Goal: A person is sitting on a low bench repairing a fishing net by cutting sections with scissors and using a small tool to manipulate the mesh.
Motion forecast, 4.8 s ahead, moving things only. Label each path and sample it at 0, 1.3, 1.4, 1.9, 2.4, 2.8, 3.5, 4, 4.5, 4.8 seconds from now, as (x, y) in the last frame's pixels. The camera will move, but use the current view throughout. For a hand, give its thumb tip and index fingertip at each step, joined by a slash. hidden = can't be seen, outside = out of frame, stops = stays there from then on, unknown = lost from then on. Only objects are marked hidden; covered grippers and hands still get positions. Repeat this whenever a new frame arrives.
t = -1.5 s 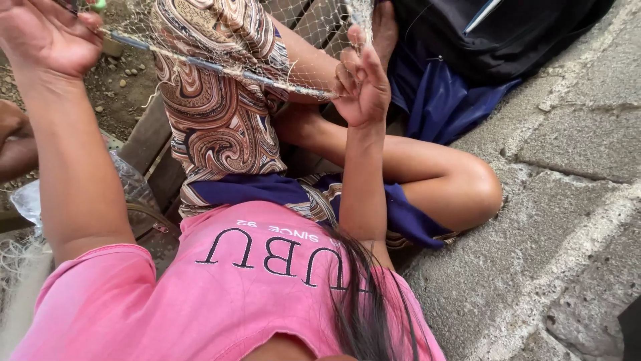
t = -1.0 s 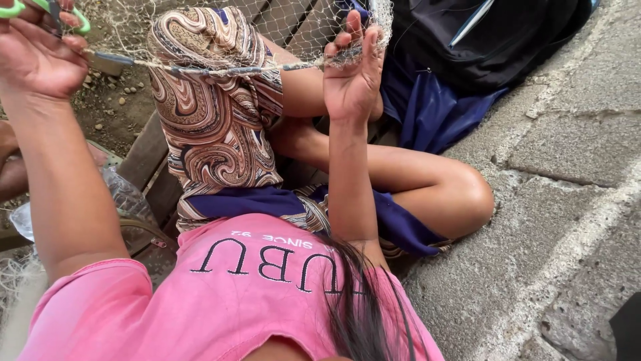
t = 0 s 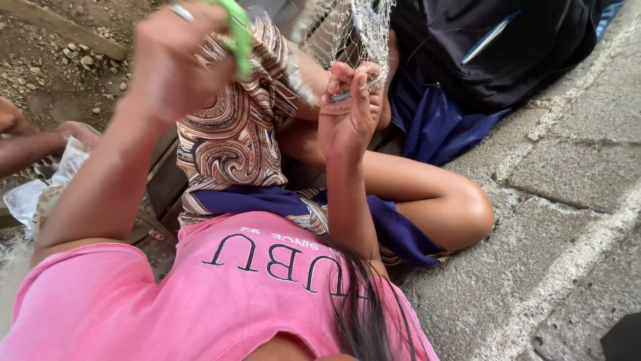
green-handled scissors: (238, 30) (306, 46) (305, 60) (262, 8) (157, 41) (155, 48) (168, 53) (172, 53) (177, 47) (184, 46)
white fishing net with weighted edge: (346, 45) (363, 44) (368, 49) (371, 49) (303, 47) (296, 51) (302, 45) (302, 52) (315, 44) (316, 49)
left hand: (242, 49)/(241, 39) (317, 82)/(323, 63) (315, 91)/(321, 78) (252, 7)/(272, 7) (158, 64)/(184, 51) (156, 73)/(184, 60) (169, 83)/(195, 69) (175, 79)/(198, 67) (181, 73)/(202, 61) (191, 71)/(210, 57)
right hand: (362, 78)/(361, 72) (404, 69)/(402, 63) (412, 70)/(404, 57) (434, 77)/(432, 64) (384, 74)/(373, 77) (383, 75)/(374, 72) (391, 77)/(387, 77) (387, 58)/(372, 54) (376, 51)/(378, 49) (385, 53)/(377, 51)

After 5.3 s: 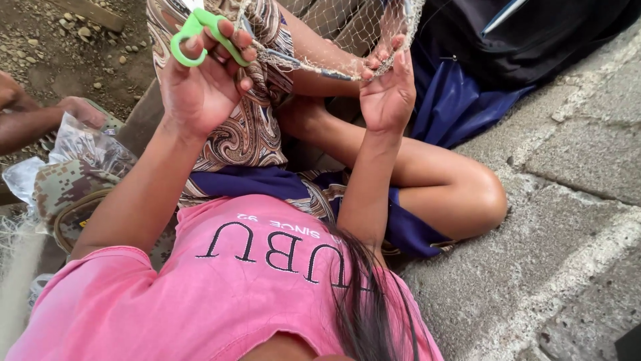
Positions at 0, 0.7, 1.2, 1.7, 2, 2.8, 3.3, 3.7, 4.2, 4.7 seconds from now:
green-handled scissors: (199, 18) (203, 16) (239, 43) (284, 74) (300, 87) outside outside outside outside outside
white fishing net with weighted edge: (330, 35) (339, 38) (333, 46) (338, 46) (370, 51) (379, 51) outside (185, 30) (295, 11) outside
left hand: (203, 43)/(227, 28) (203, 36)/(226, 21) (241, 63)/(261, 56) (283, 95)/(304, 87) (297, 105)/(319, 98) outside outside outside outside (183, 20)/(222, 17)
right hand: (397, 55)/(399, 38) (394, 78)/(411, 44) (388, 67)/(394, 36) (395, 69)/(358, 32) (411, 91)/(405, 95) (446, 111)/(464, 99) (361, 50)/(397, 34) (316, 57)/(277, 28) (441, 76)/(427, 72) (471, 88)/(471, 84)

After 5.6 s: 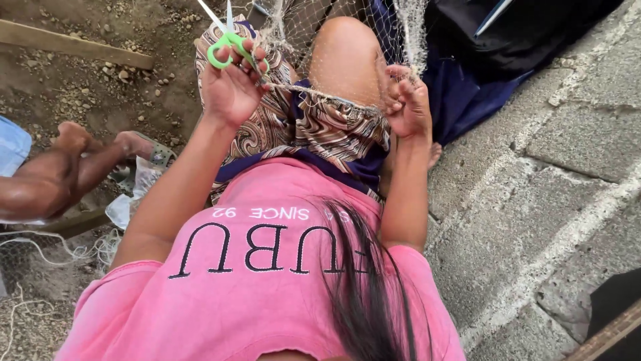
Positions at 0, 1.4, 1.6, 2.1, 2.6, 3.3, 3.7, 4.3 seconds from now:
green-handled scissors: (229, 37) (233, 53) (231, 56) (233, 58) (234, 57) (254, 55) (265, 71) (282, 88)
white fishing net with weighted edge: (346, 50) (311, 67) (310, 70) (304, 73) (310, 73) (309, 63) (342, 67) (344, 67)
left hand: (229, 51)/(248, 45) (226, 70)/(250, 65) (224, 69)/(249, 62) (226, 69)/(250, 62) (231, 61)/(254, 56) (257, 65)/(276, 59) (266, 92)/(272, 83) (260, 95)/(258, 89)
right hand: (403, 83)/(392, 72) (351, 83)/(352, 84) (349, 80)/(347, 81) (342, 85)/(341, 89) (346, 83)/(341, 89) (339, 72)/(335, 80) (359, 84)/(355, 89) (354, 84)/(352, 89)

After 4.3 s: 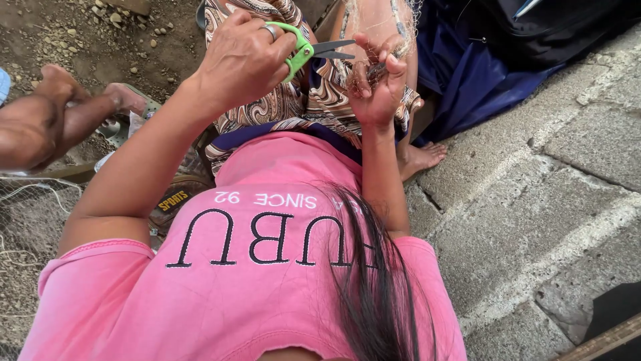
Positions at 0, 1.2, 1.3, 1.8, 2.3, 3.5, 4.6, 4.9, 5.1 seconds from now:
green-handled scissors: (306, 51) (304, 53) (307, 74) (301, 45) (301, 46) (298, 35) (300, 52) stops
left hand: (280, 58)/(278, 49) (274, 63)/(270, 56) (281, 72)/(276, 69) (270, 46)/(268, 45) (268, 49)/(266, 48) (269, 45)/(264, 31) (270, 63)/(261, 56) (265, 68)/(255, 62) (264, 68)/(255, 61)
right hand: (387, 56)/(383, 61) (382, 63)/(384, 68) (380, 62)/(384, 68) (383, 62)/(384, 67) (382, 62)/(384, 67) (379, 63)/(381, 68) (372, 62)/(377, 66) (363, 65)/(366, 70) (364, 64)/(366, 69)

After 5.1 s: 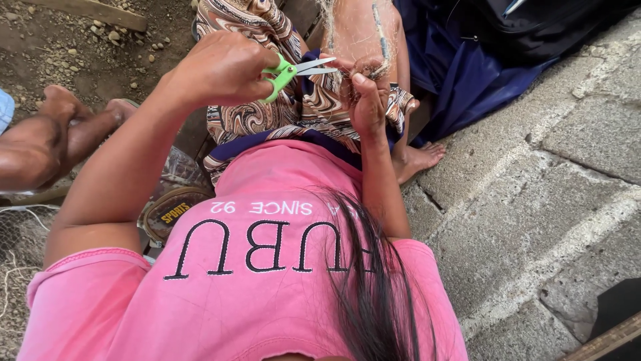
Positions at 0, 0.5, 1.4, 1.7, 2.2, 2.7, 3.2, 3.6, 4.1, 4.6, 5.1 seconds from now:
green-handled scissors: (290, 69) (302, 73) (318, 71) (314, 82) (302, 76) (299, 75) (280, 56) (280, 20) (253, 30) (250, 45) (268, 56)
white fishing net with weighted edge: (361, 42) (362, 40) (384, 48) (376, 51) (371, 52) (368, 56) (368, 56) (350, 58) (331, 50) (313, 55) (327, 52)
left hand: (258, 84)/(248, 78) (273, 87)/(268, 86) (316, 100)/(321, 97) (294, 98)/(290, 85) (278, 66)/(278, 67) (305, 78)/(276, 70) (290, 67)/(297, 64) (278, 23)/(300, 18) (245, 45)/(269, 39) (242, 62)/(266, 54) (274, 73)/(285, 63)
right hand: (354, 75)/(357, 80) (364, 74)/(369, 75) (396, 78)/(392, 82) (379, 81)/(377, 84) (358, 89)/(363, 89) (370, 83)/(373, 82) (378, 83)/(374, 87) (369, 82)/(376, 75) (369, 64)/(366, 67) (338, 78)/(328, 61) (328, 80)/(322, 77)

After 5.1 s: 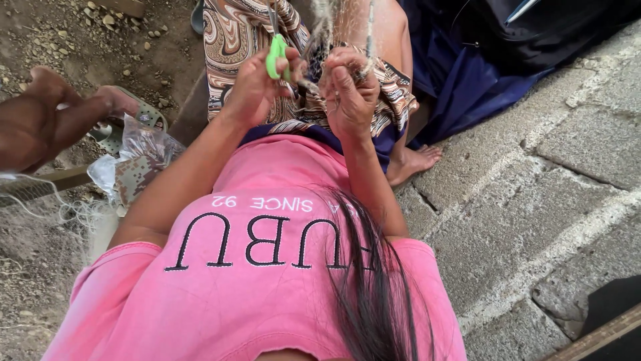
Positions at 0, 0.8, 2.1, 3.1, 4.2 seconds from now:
green-handled scissors: (277, 44) (301, 83) (323, 81) (312, 75) (236, 53)
white fishing net with weighted edge: (339, 42) (370, 44) (376, 59) (363, 54) (387, 51)
left hand: (283, 62)/(294, 52) (280, 97)/(277, 82) (307, 80)/(297, 75) (293, 64)/(288, 65) (223, 73)/(227, 63)
right hand: (340, 69)/(335, 66) (362, 69)/(359, 68) (377, 81)/(374, 83) (356, 84)/(359, 81) (392, 68)/(390, 67)

